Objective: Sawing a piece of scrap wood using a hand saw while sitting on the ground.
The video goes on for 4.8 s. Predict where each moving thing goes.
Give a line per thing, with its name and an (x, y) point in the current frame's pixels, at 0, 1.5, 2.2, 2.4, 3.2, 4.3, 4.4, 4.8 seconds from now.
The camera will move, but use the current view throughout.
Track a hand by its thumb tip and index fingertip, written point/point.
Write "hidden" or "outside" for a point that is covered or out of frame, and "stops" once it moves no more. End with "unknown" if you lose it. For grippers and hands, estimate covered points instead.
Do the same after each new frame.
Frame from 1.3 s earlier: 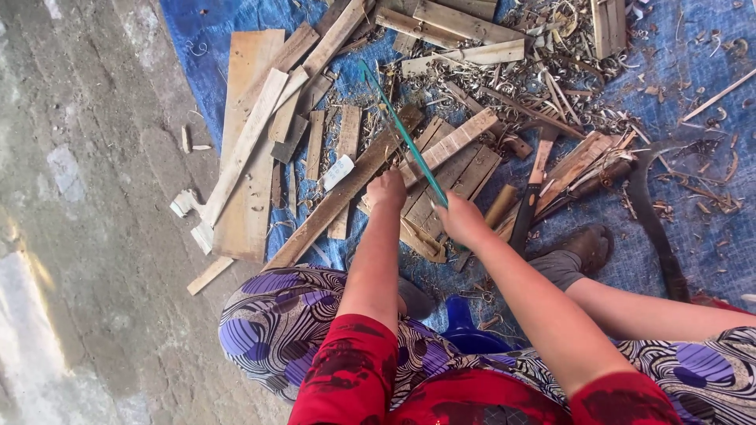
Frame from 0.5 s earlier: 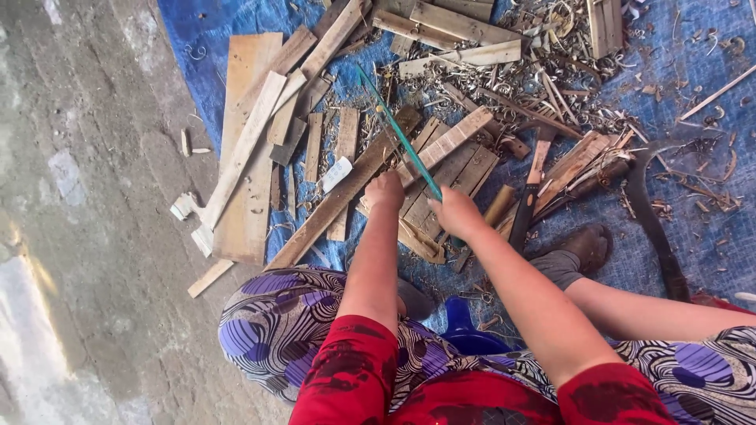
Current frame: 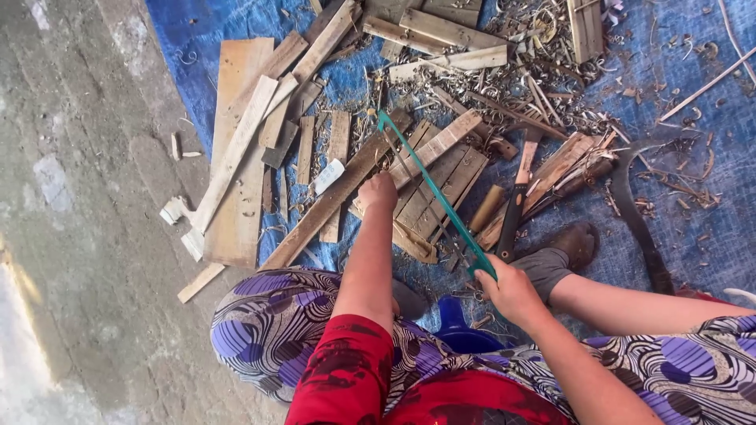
green hacksaw: (437, 195) (398, 163) (423, 191) (423, 191) (386, 148) (413, 175) (403, 158) (416, 153)
right hand: (480, 273)/(478, 257) (429, 221)/(434, 207) (466, 265)/(463, 253) (467, 267)/(465, 254) (421, 205)/(424, 195) (448, 239)/(450, 227) (431, 219)/(435, 205) (447, 221)/(448, 210)

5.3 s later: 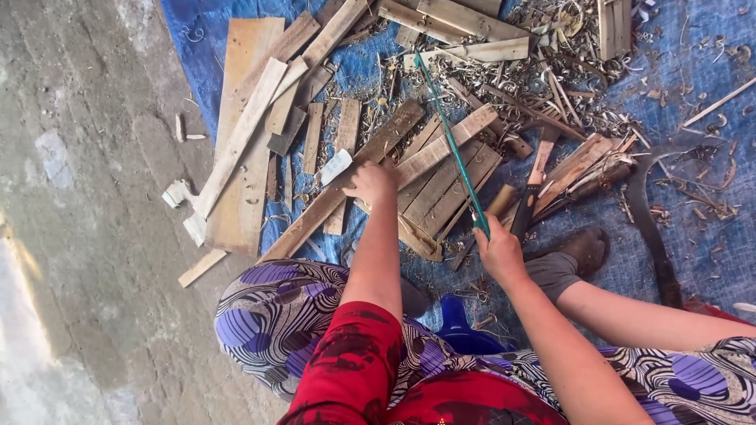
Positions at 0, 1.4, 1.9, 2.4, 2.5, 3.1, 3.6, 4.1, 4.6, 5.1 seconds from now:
green hacksaw: (455, 151) (458, 148) (429, 179) (432, 182) (433, 183) (437, 189) (436, 191) (431, 197) (398, 138) (443, 203)
left hand: (388, 161)/(372, 169) (402, 188)/(390, 170) (406, 179)/(393, 162) (399, 174)/(394, 161) (398, 174)/(394, 161) (397, 175)/(392, 161) (397, 174)/(393, 160) (399, 174)/(394, 168) (395, 171)/(392, 163) (408, 181)/(393, 163)
right hand: (475, 231)/(478, 216) (474, 227)/(472, 218) (465, 249)/(465, 238) (468, 250)/(467, 241) (470, 253)/(468, 243) (474, 264)/(474, 253) (474, 263)/(474, 253) (468, 266)/(473, 256) (429, 196)/(436, 190) (483, 276)/(489, 268)

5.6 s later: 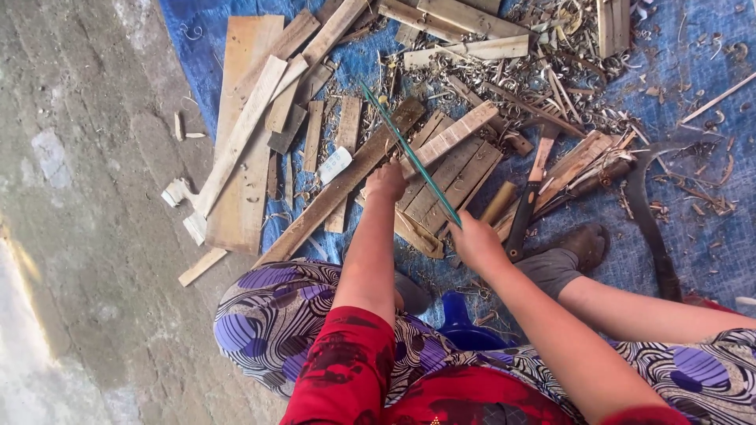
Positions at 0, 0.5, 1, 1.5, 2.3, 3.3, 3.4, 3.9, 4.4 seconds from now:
green hacksaw: (418, 165) (462, 208) (457, 212) (445, 208) (425, 175) (427, 139) (419, 138) (430, 166) (434, 180)
left hand: (409, 182)/(391, 163) (403, 182)/(392, 158) (405, 183)/(392, 158) (403, 187)/(401, 174) (392, 176)/(390, 170) (394, 178)/(394, 174) (395, 176)/(395, 173) (405, 186)/(394, 170) (405, 182)/(395, 171)
right hand: (451, 226)/(459, 220) (505, 292)/(504, 278) (502, 291)/(501, 279) (487, 286)/(493, 280) (457, 240)/(462, 239) (443, 188)/(442, 199) (437, 190)/(436, 199) (460, 237)/(459, 233) (471, 253)/(470, 247)

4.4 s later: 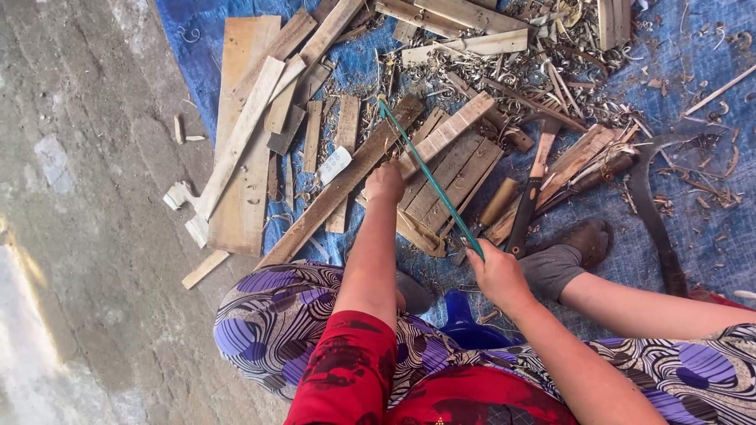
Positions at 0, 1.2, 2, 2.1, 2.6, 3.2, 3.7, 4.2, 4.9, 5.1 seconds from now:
green hacksaw: (432, 181) (431, 181) (434, 192) (433, 186) (398, 149) (420, 178) (453, 210) (444, 203) (424, 180) (456, 234)
right hand: (471, 253)/(470, 247) (474, 249)/(476, 241) (478, 258)/(481, 251) (475, 255)/(478, 249) (428, 203)/(436, 195) (454, 240)/(461, 236) (502, 286)/(505, 282) (496, 276)/(498, 262) (457, 250)/(459, 225) (504, 310)/(504, 288)

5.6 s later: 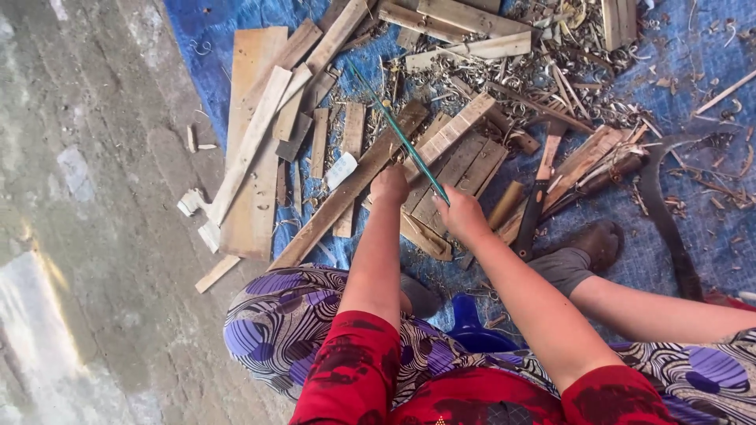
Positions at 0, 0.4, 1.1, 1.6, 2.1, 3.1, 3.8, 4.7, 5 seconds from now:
green hacksaw: (406, 144) (461, 217) (468, 213) (462, 217) (472, 205) (497, 198) (474, 201) (468, 213) (467, 211)
right hand: (435, 199)/(441, 187) (506, 293)/(506, 274) (512, 297)/(517, 271) (512, 292)/(513, 270) (517, 288)/(520, 267) (526, 279)/(531, 264) (515, 284)/(517, 269) (511, 286)/(512, 268) (510, 284)/(511, 266)

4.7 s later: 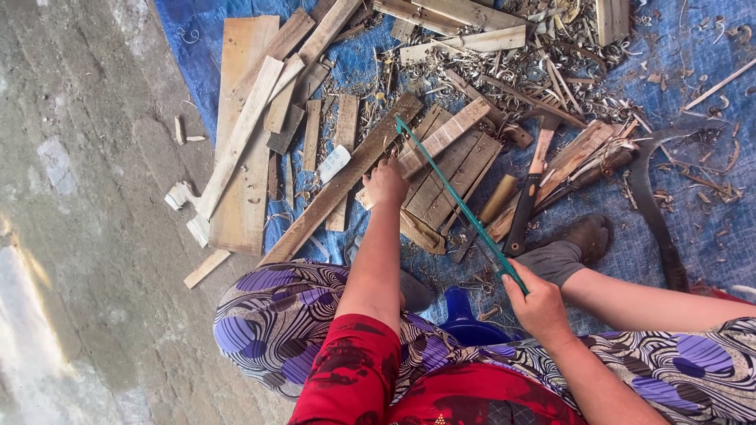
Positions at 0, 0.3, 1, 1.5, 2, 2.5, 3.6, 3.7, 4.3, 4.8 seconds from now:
green hacksaw: (462, 205) (461, 204) (423, 181) (412, 198) (396, 160) (450, 192) (425, 156) (431, 167) (427, 175) (431, 183)
left hand: (405, 181)/(395, 165) (407, 180)/(397, 166) (409, 179)/(395, 165) (399, 173)/(395, 171) (399, 169)/(392, 170) (408, 179)/(396, 162) (414, 168)/(402, 155) (415, 168)/(403, 155) (408, 165)/(398, 153) (409, 170)/(404, 162)
right hand: (505, 278)/(506, 260) (503, 275)/(504, 259) (463, 244)/(463, 227) (453, 269)/(457, 247) (428, 226)/(432, 210) (492, 276)/(489, 260) (451, 211)/(454, 202) (464, 234)/(467, 224) (470, 240)/(476, 232) (468, 256)/(471, 249)

